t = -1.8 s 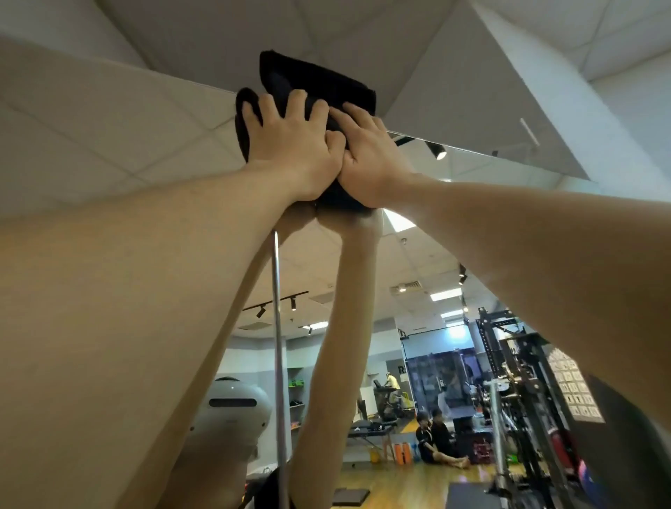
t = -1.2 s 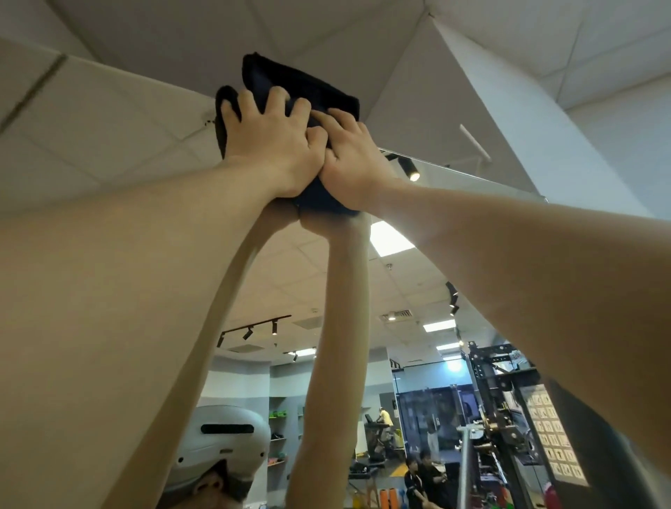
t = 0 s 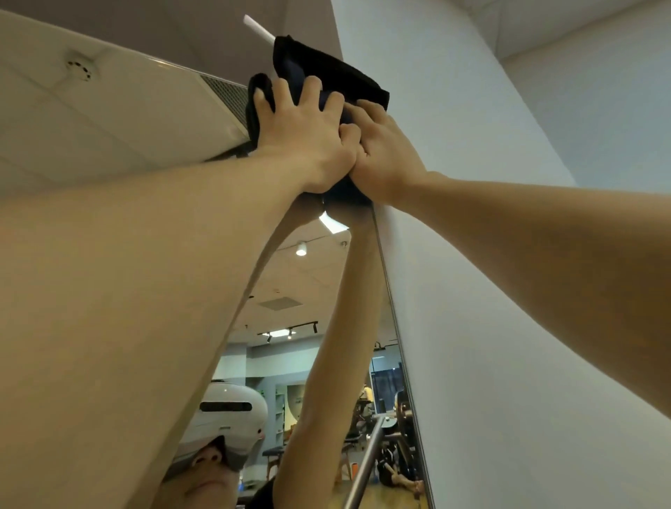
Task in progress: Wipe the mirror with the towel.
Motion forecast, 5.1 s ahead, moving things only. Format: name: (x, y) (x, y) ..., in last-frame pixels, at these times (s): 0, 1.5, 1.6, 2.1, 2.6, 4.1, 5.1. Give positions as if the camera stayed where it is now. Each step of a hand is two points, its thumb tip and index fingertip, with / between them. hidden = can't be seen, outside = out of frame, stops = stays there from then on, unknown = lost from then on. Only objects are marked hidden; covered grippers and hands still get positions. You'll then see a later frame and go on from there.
dark folded towel: (323, 113) (162, 139) (113, 129) outside outside hidden outside
left hand: (343, 124)/(328, 102) (142, 166)/(154, 103) (80, 153)/(99, 85) outside unknown
right hand: (341, 135)/(338, 106) (164, 180)/(194, 129) (102, 166)/(143, 111) outside unknown

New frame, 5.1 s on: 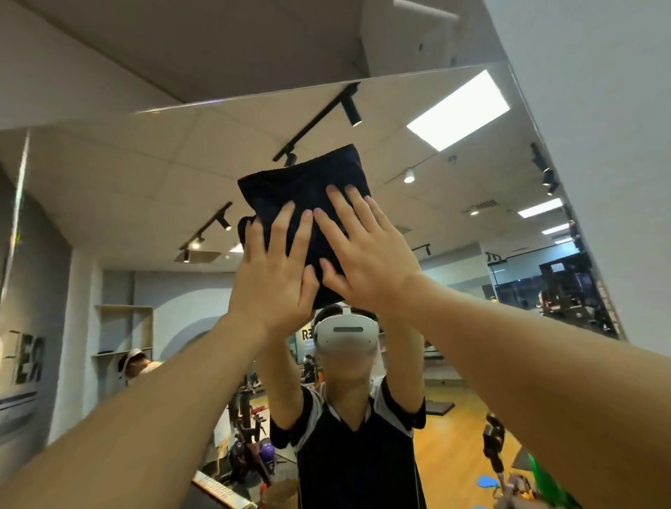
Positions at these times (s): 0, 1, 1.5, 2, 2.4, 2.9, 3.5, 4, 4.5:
dark folded towel: (306, 222) (517, 187) (552, 261) (517, 272) (418, 293) (264, 320) (71, 361) (154, 459) (127, 279)
left hand: (312, 266)/(302, 216) (519, 225)/(505, 181) (550, 304)/(538, 249) (510, 317)/(499, 260) (402, 341)/(397, 282) (235, 367)/(241, 305) (37, 420)/(49, 352) outside/(145, 456) (108, 326)/(105, 263)
right hand: (321, 257)/(324, 209) (532, 218)/(531, 174) (565, 297)/(569, 242) (526, 311)/(531, 251) (420, 333)/(428, 271) (251, 363)/(269, 298) (49, 414)/(75, 342) outside/(170, 437) (116, 320)/(134, 254)

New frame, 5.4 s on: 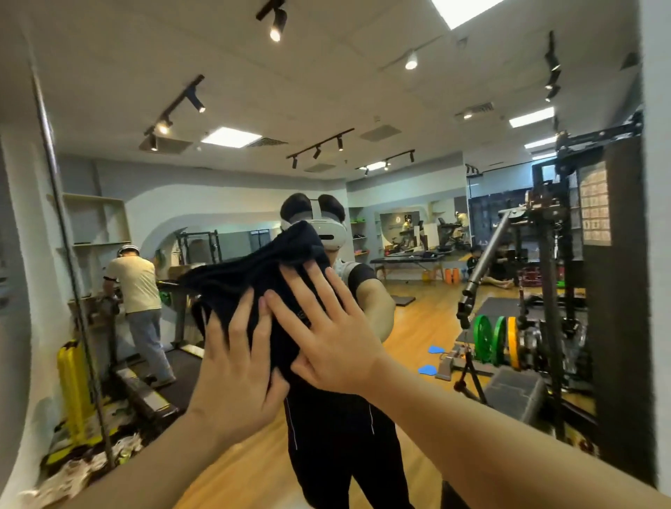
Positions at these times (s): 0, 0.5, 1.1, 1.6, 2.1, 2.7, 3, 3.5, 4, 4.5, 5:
dark folded towel: (267, 304) (495, 263) (634, 169) (644, 62) (659, 220) (630, 265) (530, 271) (373, 288) (323, 294) (264, 304) (145, 385)
left hand: (278, 366)/(261, 300) (506, 324)/(499, 259) (638, 210)/(637, 150) (658, 107)/(637, 52) (666, 273)/(653, 217) (577, 309)/(583, 259) (484, 320)/(497, 267) (323, 346)/(335, 289) (304, 353)/(291, 298) (227, 354)/(217, 305) (112, 450)/(106, 397)
right hand: (295, 344)/(277, 287) (522, 301)/(518, 249) (645, 192)/(656, 138) (650, 101)/(657, 45) (662, 264)/(667, 213) (599, 298)/(613, 237) (510, 307)/(523, 243) (345, 332)/(356, 261) (321, 329)/(318, 262) (238, 342)/(245, 276) (137, 433)/(127, 368)

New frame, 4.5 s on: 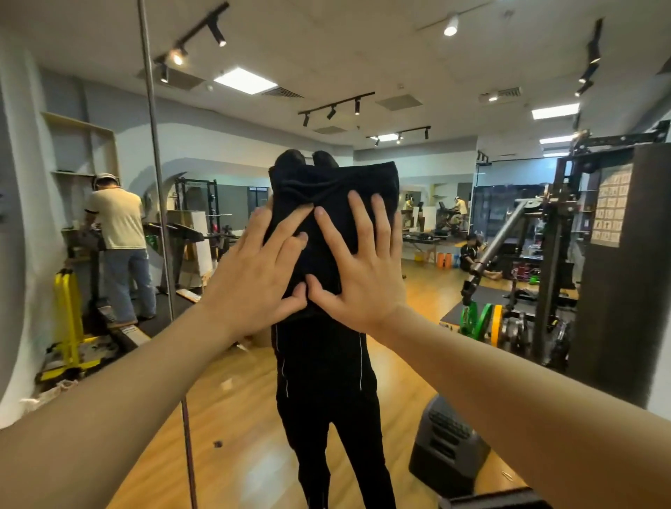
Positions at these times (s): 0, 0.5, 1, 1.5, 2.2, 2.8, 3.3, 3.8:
dark folded towel: (333, 239) (212, 299) (408, 219) (465, 239) (661, 267) (632, 320) (481, 322) (405, 330)
left hand: (293, 281)/(288, 233) (179, 352)/(175, 305) (403, 263)/(395, 210) (466, 292)/(460, 241) outside/(662, 279) (607, 364)/(606, 316) (445, 369)/(455, 323) (384, 393)/(386, 338)
right hand: (305, 271)/(321, 209) (204, 340)/(201, 280) (406, 242)/(411, 189) (469, 269)/(476, 219) (657, 298)/outside (618, 346)/(622, 304) (463, 349)/(470, 304) (386, 360)/(392, 316)

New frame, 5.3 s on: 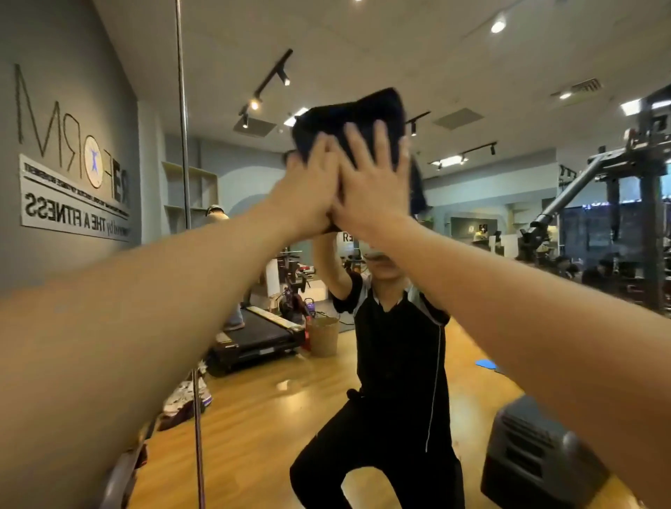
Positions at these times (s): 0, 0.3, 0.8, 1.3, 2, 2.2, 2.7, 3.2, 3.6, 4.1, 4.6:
dark folded towel: (354, 157) (266, 283) (431, 289) (482, 101) outside outside outside (630, 372) (491, 359) (321, 351) (250, 403)
left hand: (334, 213)/(329, 145) (259, 353)/(247, 309) (454, 347)/(432, 303) (473, 138)/(461, 78) outside outside outside (603, 423)/(596, 364) (455, 401)/(464, 352) (287, 390)/(292, 343) (232, 436)/(231, 405)
right hand: (325, 187)/(335, 136) (252, 333)/(246, 282) (447, 326)/(425, 279) (474, 117)/(473, 66) outside outside outside (607, 409)/(613, 345) (472, 397)/(477, 332) (289, 383)/(302, 326) (229, 441)/(237, 385)

